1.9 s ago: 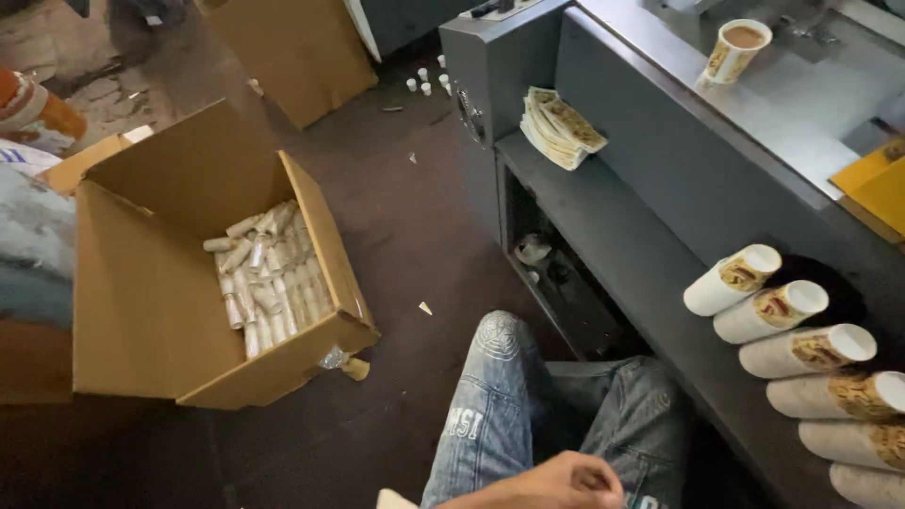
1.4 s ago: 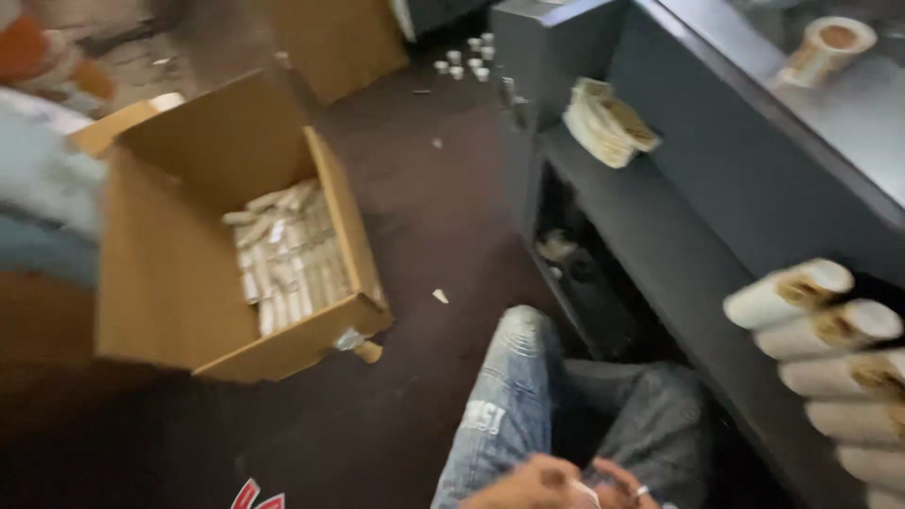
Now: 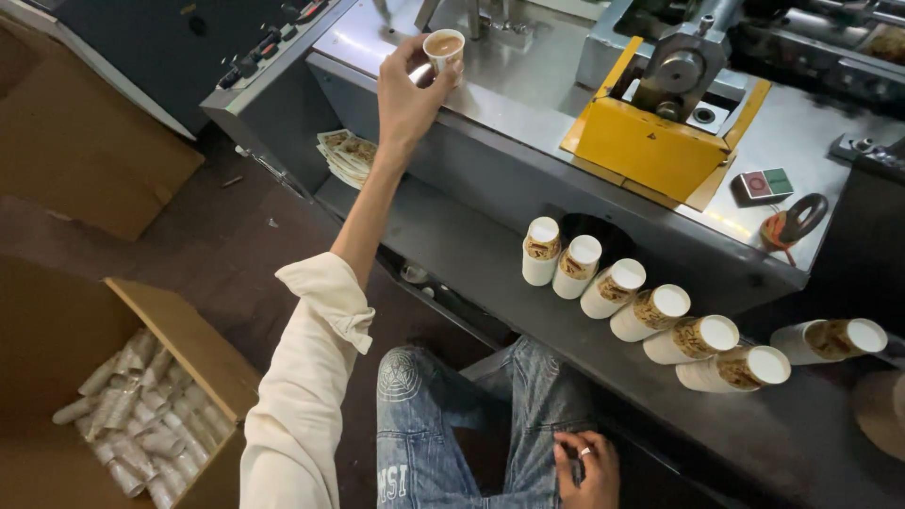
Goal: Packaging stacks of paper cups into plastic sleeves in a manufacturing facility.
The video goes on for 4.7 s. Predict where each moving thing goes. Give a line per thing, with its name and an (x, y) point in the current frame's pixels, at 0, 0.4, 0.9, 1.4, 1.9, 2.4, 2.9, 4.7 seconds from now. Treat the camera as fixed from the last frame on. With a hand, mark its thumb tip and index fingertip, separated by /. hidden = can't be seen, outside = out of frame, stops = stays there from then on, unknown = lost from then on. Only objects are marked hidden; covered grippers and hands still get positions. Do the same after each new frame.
paper cup of tea: (444, 52) (424, 48) (442, 240) (505, 451) hidden hidden hidden outside
left hand: (457, 61)/(437, 37) (443, 68)/(422, 37) (452, 280)/(428, 226) (509, 492)/(478, 421) outside unknown
right hand: (557, 449)/(560, 437) (558, 449)/(562, 437) (558, 449)/(560, 438) (553, 457)/(562, 441) (552, 448)/(556, 440) (549, 444)/(552, 434) (551, 445)/(553, 436) outside

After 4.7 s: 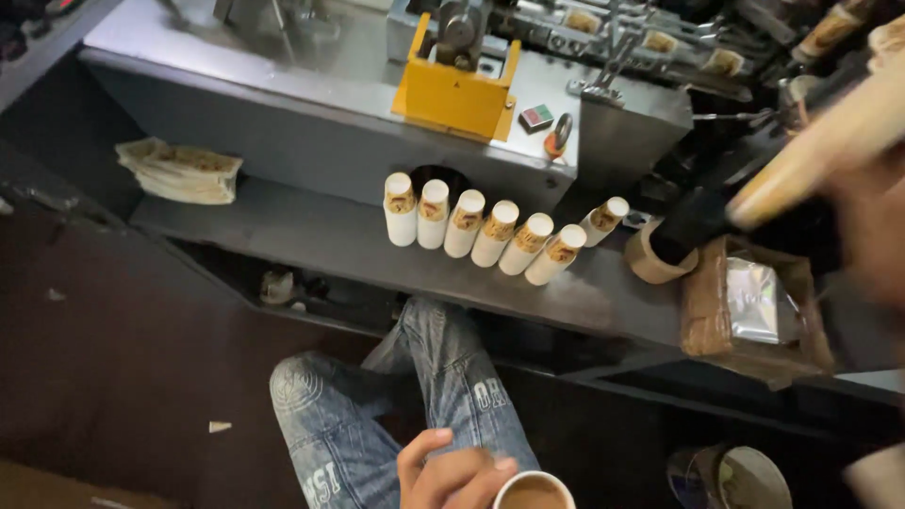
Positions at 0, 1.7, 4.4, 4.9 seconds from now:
stack of printed paper cups: (823, 144) (628, 252) (591, 272) (591, 272)
stack of printed paper cups: (602, 222) (602, 222) (619, 181) (611, 190)
left hand: (531, 486)/(508, 465) (521, 468)/(532, 486) unknown
right hand: (772, 212)/(789, 179) (631, 247)/(649, 191) (597, 198)/(631, 170) (645, 249)/(670, 219)

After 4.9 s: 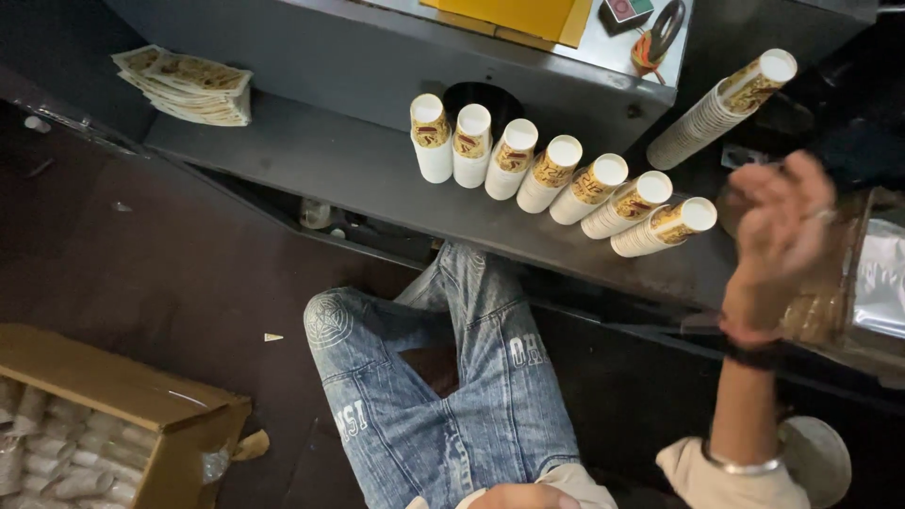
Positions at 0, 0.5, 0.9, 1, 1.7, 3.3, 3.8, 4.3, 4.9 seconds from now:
paper cup of tea: hidden hidden (476, 500) (473, 499) (480, 498) hidden hidden hidden (529, 496)
stack of printed paper cups: (665, 228) (643, 247) (517, 229) (494, 221) (438, 184) stops
stack of printed paper cups: (721, 110) (721, 110) (721, 110) (721, 110) (721, 110) (673, 223) (681, 219) (655, 237) (655, 237)
short stack of printed paper cups: hidden hidden hidden hidden hidden hidden hidden (797, 210) (714, 224)
right hand: (753, 207)/(801, 164) (604, 267)/(647, 247) (497, 258)/(527, 234) (477, 251)/(506, 225) (632, 237)/(662, 230) (652, 239)/(704, 186) (679, 229)/(732, 177) (757, 250)/(822, 209) (694, 243)/(765, 224)

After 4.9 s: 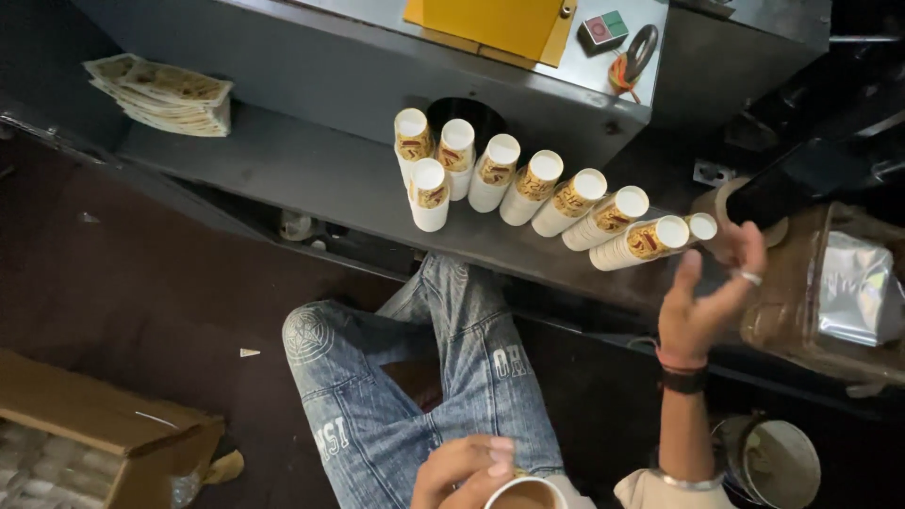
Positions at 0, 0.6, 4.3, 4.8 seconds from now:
stack of printed paper cups: (639, 243) (654, 256) (437, 198) (437, 198)
right hand: (674, 247)/(740, 227) (637, 262)/(667, 249) (792, 258)/(820, 242) outside

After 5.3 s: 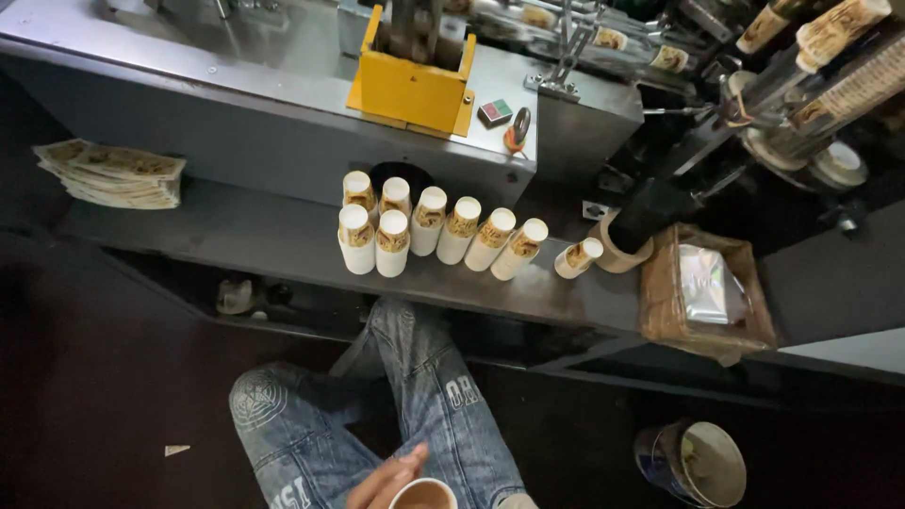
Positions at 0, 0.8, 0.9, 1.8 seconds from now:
long stack of printed paper cups: (846, 96) (610, 295) (607, 277) (564, 251)
left hand: (410, 476)/(409, 462) (431, 484)/(411, 466) (427, 484)/(408, 468) (467, 495)/(419, 453)
right hand: (861, 58)/(895, 5) (621, 316)/(672, 284) (616, 290)/(686, 251) (549, 265)/(571, 241)

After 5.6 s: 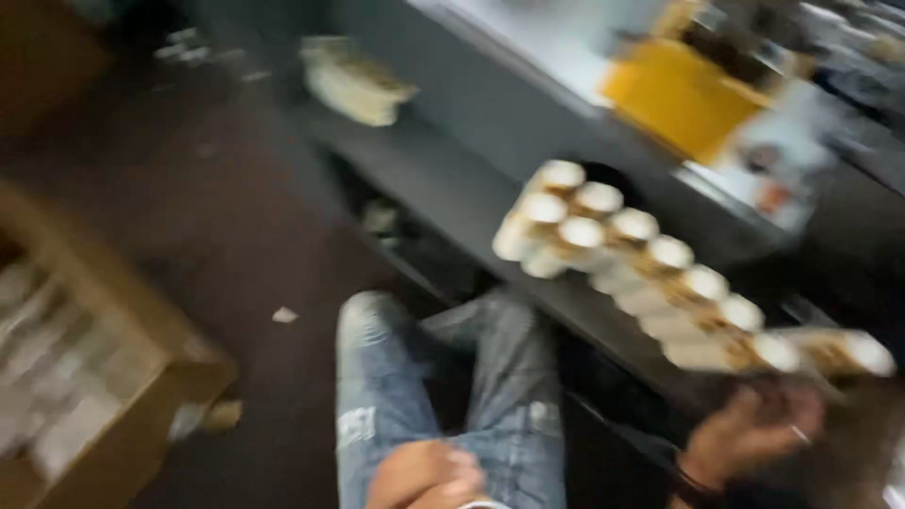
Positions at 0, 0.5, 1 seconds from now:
long stack of printed paper cups: (731, 353) (729, 347) (704, 354)
right hand: (735, 391)/(781, 397) (694, 343)/(772, 346) (667, 355)/(715, 351)

